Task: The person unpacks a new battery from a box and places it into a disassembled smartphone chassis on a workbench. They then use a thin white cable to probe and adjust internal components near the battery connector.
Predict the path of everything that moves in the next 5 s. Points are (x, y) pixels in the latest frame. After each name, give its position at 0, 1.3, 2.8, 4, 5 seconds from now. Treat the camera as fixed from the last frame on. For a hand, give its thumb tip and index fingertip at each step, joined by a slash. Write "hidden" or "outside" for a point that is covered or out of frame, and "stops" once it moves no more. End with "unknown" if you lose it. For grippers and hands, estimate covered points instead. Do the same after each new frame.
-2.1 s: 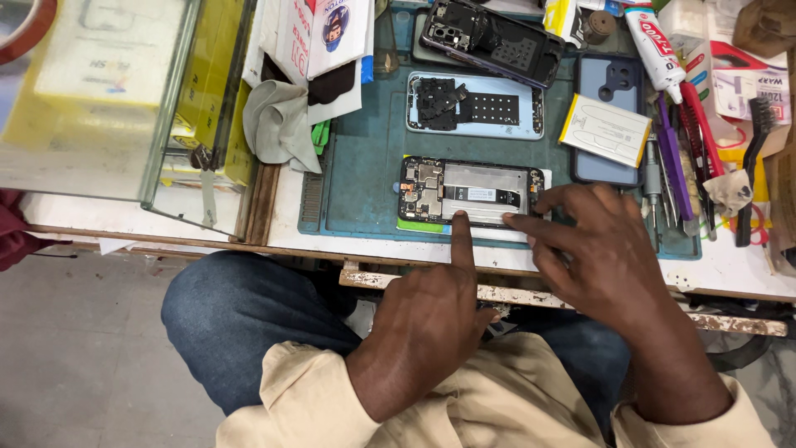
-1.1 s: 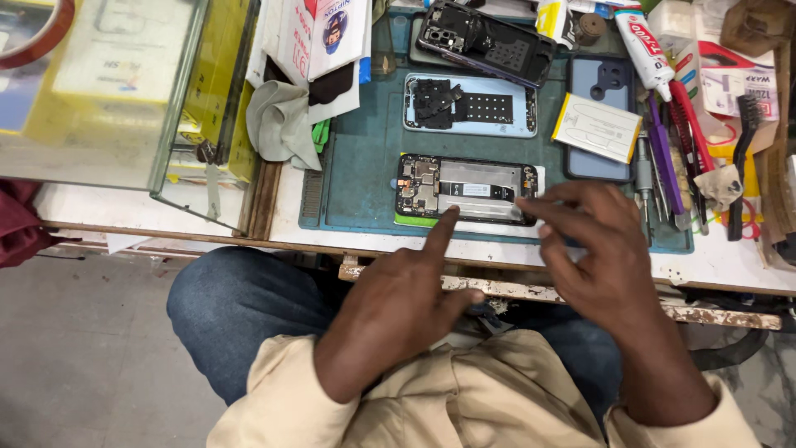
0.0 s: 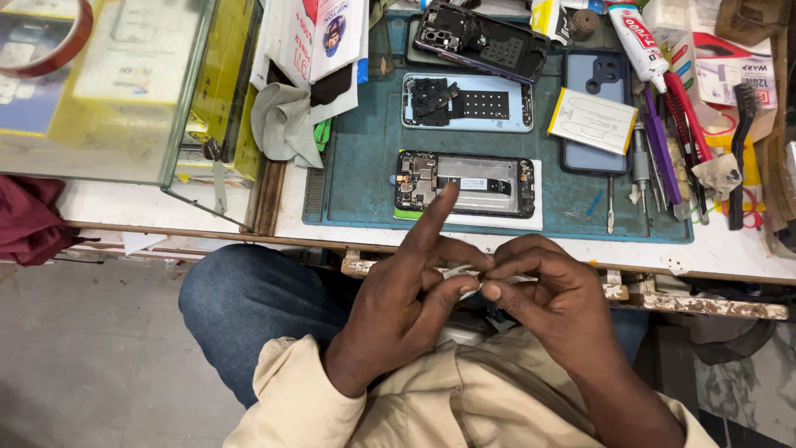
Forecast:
thin white adhesive strip: (463, 274) (491, 221) (472, 213) (474, 263) (482, 267)
left hand: (469, 284)/(450, 188) (450, 219)/(436, 209) (448, 261)/(452, 250) (469, 270)/(481, 253) (478, 283)/(489, 257)
right hand: (490, 290)/(493, 275) (536, 227)/(537, 219) (578, 221)/(590, 212) (520, 275)/(519, 257) (509, 276)/(508, 273)

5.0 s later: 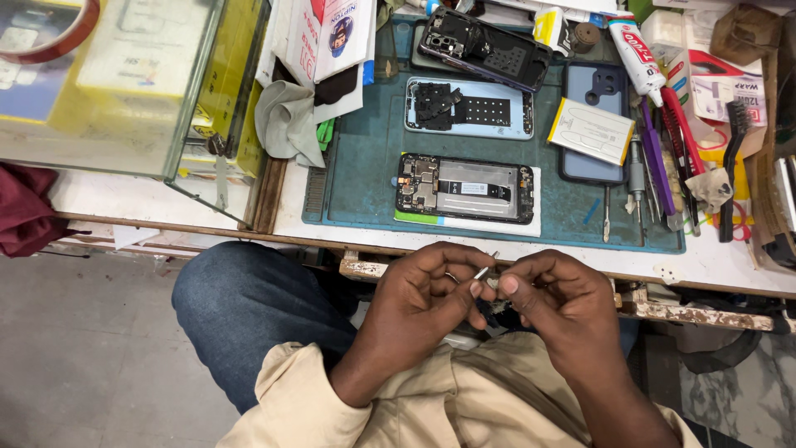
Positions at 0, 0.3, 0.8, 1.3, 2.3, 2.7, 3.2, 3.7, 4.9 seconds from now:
thin white adhesive strip: (481, 273) (482, 271) (491, 265) (479, 274) (441, 308) hidden hidden hidden hidden
left hand: (478, 289)/(490, 263) (480, 289)/(492, 260) (482, 303)/(491, 236) (470, 293)/(473, 230) (448, 260)/(483, 260) (470, 290)/(450, 217) (468, 272)/(451, 177) (482, 270)/(451, 169) (478, 257)/(442, 167)
right hand: (508, 283)/(506, 279) (514, 280)/(511, 278) (506, 286)/(504, 287) (598, 217)/(594, 203) (540, 251)/(541, 245) (498, 169)/(505, 164) (498, 168)/(511, 172) stops

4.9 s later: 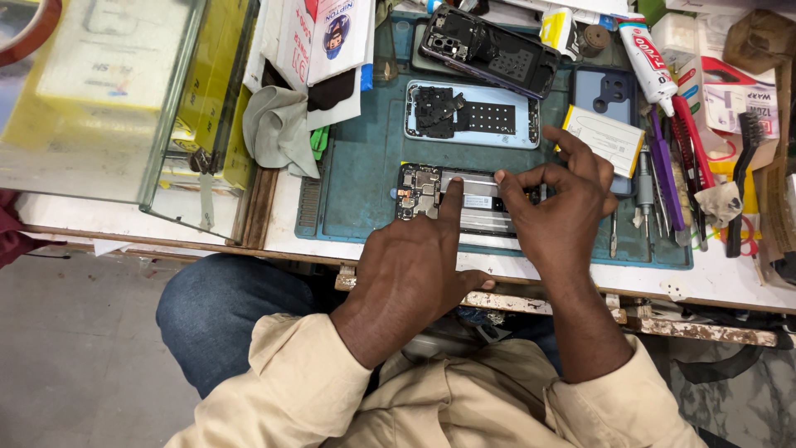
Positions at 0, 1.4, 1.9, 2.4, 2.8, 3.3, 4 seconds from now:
thin white adhesive strip: hidden hidden (461, 298) (494, 293) (519, 300) (515, 301) (518, 329)
left hand: (482, 280)/(445, 181) (489, 291)/(447, 179) (431, 278)/(461, 199) (469, 311)/(489, 233) (505, 339)/(514, 246) (495, 343)/(510, 267) (498, 348)/(493, 334)
right hand: (499, 180)/(513, 189) (528, 196)/(518, 187) (545, 280)/(537, 266) (505, 310)/(515, 281) (522, 321)/(529, 309) (561, 312)/(572, 303) (550, 316)/(566, 306)

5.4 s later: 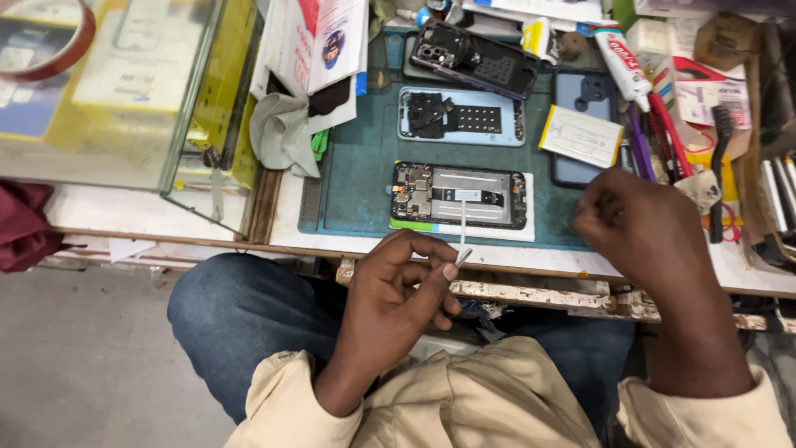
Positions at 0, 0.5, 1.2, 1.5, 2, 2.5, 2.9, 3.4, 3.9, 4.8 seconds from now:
thin white adhesive strip: (463, 236) (472, 243) (484, 247) (487, 246) (475, 266) (473, 251) (489, 273) (489, 298) (468, 174) (454, 180)
left hand: (451, 273)/(451, 261) (462, 272)/(465, 263) (472, 280)/(479, 235) (469, 279)/(464, 245) (467, 297)/(483, 260) (463, 300)/(490, 267) (465, 330)/(497, 301) (449, 341)/(485, 327) (424, 297)/(452, 220) (424, 295)/(451, 228)
right hand: (581, 215)/(590, 203) (513, 269)/(513, 247) (488, 284)/(485, 270) (489, 284)/(486, 271) (490, 289)/(490, 277) (572, 254)/(568, 243) (599, 201)/(597, 190) (500, 305)/(492, 287) (487, 184)/(498, 177) (466, 188)/(483, 180)

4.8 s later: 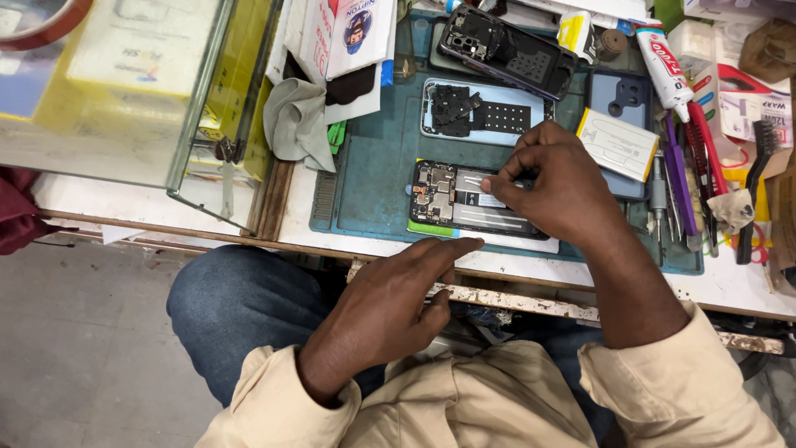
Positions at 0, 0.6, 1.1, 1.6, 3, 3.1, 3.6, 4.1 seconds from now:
thin white adhesive strip: (474, 179) (476, 179) (474, 177) (475, 178) (474, 176) (470, 177) (482, 177) (495, 178)
left hand: (439, 305)/(475, 236) (437, 305)/(469, 234) (438, 303)/(470, 233) (436, 305)/(470, 234) (441, 300)/(472, 234) (433, 309)/(467, 236) (434, 312)/(469, 241) (431, 310)/(464, 222)
right hand: (487, 190)/(505, 182) (488, 191)/(512, 185) (487, 191)/(517, 188) (491, 189)/(529, 189) (484, 181)/(509, 171) (473, 181)/(501, 173) (462, 181)/(490, 172) (468, 168)/(498, 157)

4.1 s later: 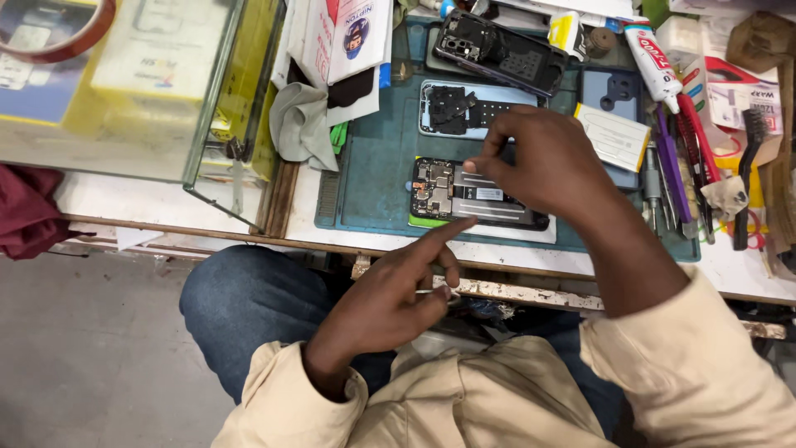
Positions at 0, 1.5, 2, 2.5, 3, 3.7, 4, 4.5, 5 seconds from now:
left hand: (436, 302)/(465, 219) (427, 222)/(419, 179) (470, 227)/(471, 170) (483, 251)/(467, 186) (481, 252)/(466, 185) (482, 253)/(468, 183) stops
right hand: (469, 169)/(497, 159) (629, 69)/(647, 43) (609, 225)/(611, 213) (535, 200)/(516, 189) (539, 182)/(528, 176) (541, 192)/(530, 184) (544, 195)/(532, 186) (540, 225)/(532, 216) (545, 221)/(534, 211)

